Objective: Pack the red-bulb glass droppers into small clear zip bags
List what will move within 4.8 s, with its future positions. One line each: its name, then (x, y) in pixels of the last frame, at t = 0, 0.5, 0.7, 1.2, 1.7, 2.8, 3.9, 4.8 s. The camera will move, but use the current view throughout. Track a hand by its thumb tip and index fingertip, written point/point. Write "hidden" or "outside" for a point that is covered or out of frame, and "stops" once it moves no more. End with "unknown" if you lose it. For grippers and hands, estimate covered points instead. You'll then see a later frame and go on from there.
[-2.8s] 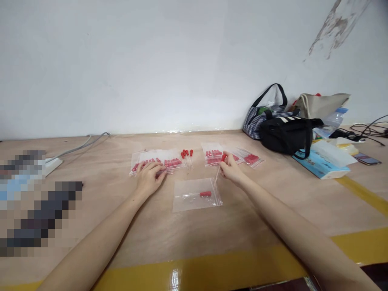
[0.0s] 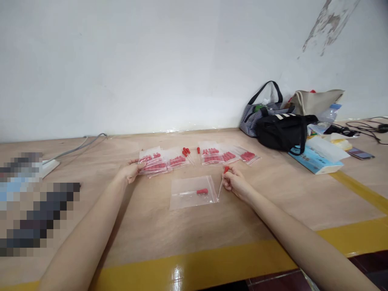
red-bulb glass dropper: (222, 179) (223, 177) (227, 174) (226, 174) (226, 174) (208, 185) (209, 183) (220, 175)
stack of zip bags filled with droppers: (152, 162) (139, 164) (132, 165) stops
right hand: (224, 176)/(225, 168) (224, 174)/(228, 166) (227, 172)/(232, 165) (227, 172)/(232, 165) (227, 171)/(234, 165) (209, 186)/(213, 184) (211, 181)/(215, 181) (225, 169)/(228, 169)

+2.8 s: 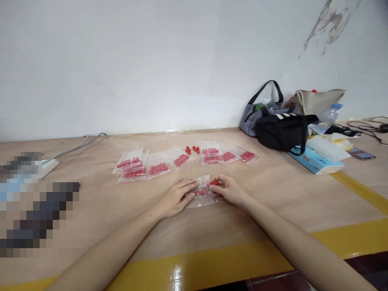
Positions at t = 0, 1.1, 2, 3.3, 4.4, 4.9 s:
red-bulb glass dropper: (208, 185) (209, 183) (219, 175) hidden hidden hidden
red-bulb glass dropper: (198, 153) (198, 153) (198, 153) (199, 155) (227, 173) (224, 175)
right hand: (209, 186)/(213, 184) (211, 182)/(214, 181) (225, 169)/(227, 169) (201, 155)/(199, 156) (224, 172)/(232, 163) (221, 174)/(230, 170)

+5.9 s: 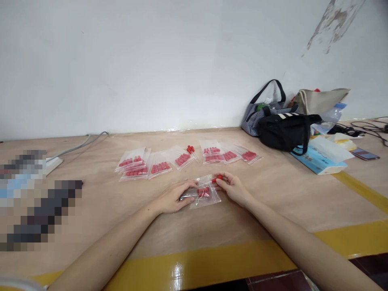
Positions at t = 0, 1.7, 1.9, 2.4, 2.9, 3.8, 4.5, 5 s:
red-bulb glass dropper: hidden hidden (211, 153) (225, 171) (222, 171) (209, 179) hidden hidden
left hand: (194, 199)/(199, 188) (194, 195)/(197, 188) (194, 195)/(195, 189) (194, 195)/(196, 187) (194, 195)/(195, 189) (194, 196)/(197, 183) (194, 197)/(196, 179) (195, 198)/(196, 188)

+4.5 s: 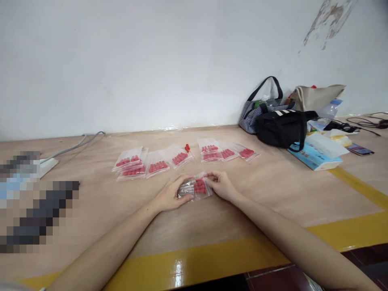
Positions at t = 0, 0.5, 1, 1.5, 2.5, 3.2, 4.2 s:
red-bulb glass dropper: (189, 149) (189, 149) (189, 149) (201, 146) (209, 175) (200, 178) hidden
red-bulb glass dropper: hidden hidden hidden (190, 151) (190, 151) (190, 151) (196, 146)
left hand: (192, 196)/(194, 178) (193, 196)/(194, 186) (193, 198)/(196, 183) (192, 199)/(196, 180) (193, 198)/(197, 179) (193, 197)/(197, 180) (189, 189)/(195, 183)
right hand: (202, 180)/(201, 179) (208, 184)/(208, 184) (195, 153)/(193, 152) (199, 148)/(203, 137) (211, 175)/(214, 172) (205, 181)/(203, 177) (202, 152)/(204, 154)

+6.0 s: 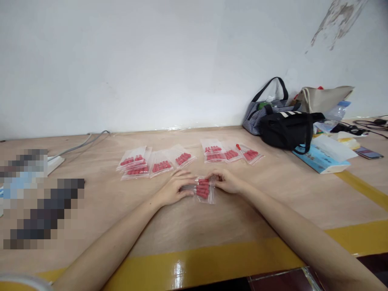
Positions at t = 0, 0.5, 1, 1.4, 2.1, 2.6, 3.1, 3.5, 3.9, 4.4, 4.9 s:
clear zip bag: (198, 188) (206, 175) (202, 173) (199, 173) (197, 170) (199, 169) (197, 168) (200, 168) (207, 163) (200, 150) (201, 153)
zip bag filled with droppers: (182, 156) (182, 156) (182, 156) (182, 156) (182, 156) (182, 156) (182, 156) (182, 156) (184, 156) (187, 169) (188, 177)
left hand: (193, 191)/(197, 182) (201, 191)/(205, 182) (190, 188)/(194, 186) (190, 187)/(192, 187) (201, 183)/(203, 182) (197, 180)/(199, 179) (198, 178)/(199, 179) (189, 178)/(189, 177) (188, 171)/(186, 160) (184, 183)/(189, 173) (182, 193)/(188, 178)
right hand: (209, 183)/(206, 180) (214, 191)/(213, 185) (213, 189)/(205, 187) (215, 181)/(210, 182) (205, 183)/(203, 183) (211, 178)/(206, 178) (205, 178)/(200, 178) (210, 178)/(205, 178) (219, 167)/(220, 170) (207, 154)/(204, 154) (204, 189)/(200, 188)

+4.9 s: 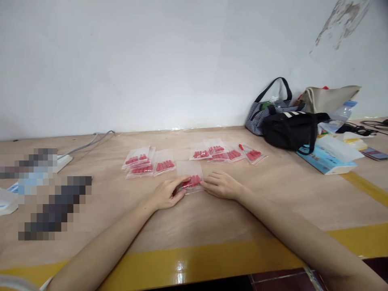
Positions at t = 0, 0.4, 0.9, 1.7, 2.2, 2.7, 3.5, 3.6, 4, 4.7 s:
zip bag filled with droppers: (190, 176) (201, 178) (201, 171) (203, 173) (201, 162) (189, 155) stops
zip bag filled with droppers: hidden hidden hidden hidden (137, 156) (137, 156) (202, 176) (202, 174) stops
left hand: (185, 191)/(191, 177) (193, 194)/(199, 185) (205, 184)/(206, 183) (186, 183)/(191, 182) (126, 158)/(120, 159) (131, 154)/(124, 152) (203, 193)/(200, 183) (205, 197)/(205, 184) (205, 185)/(206, 185) (189, 184)/(191, 184)
right hand: (207, 188)/(202, 187) (215, 189)/(212, 190) (211, 182)/(208, 182) (215, 181)/(212, 183) (218, 165)/(223, 166) (193, 159)/(195, 161) (218, 188)/(214, 187) (215, 187)/(213, 187) (214, 185)/(210, 185) (219, 183)/(215, 185)

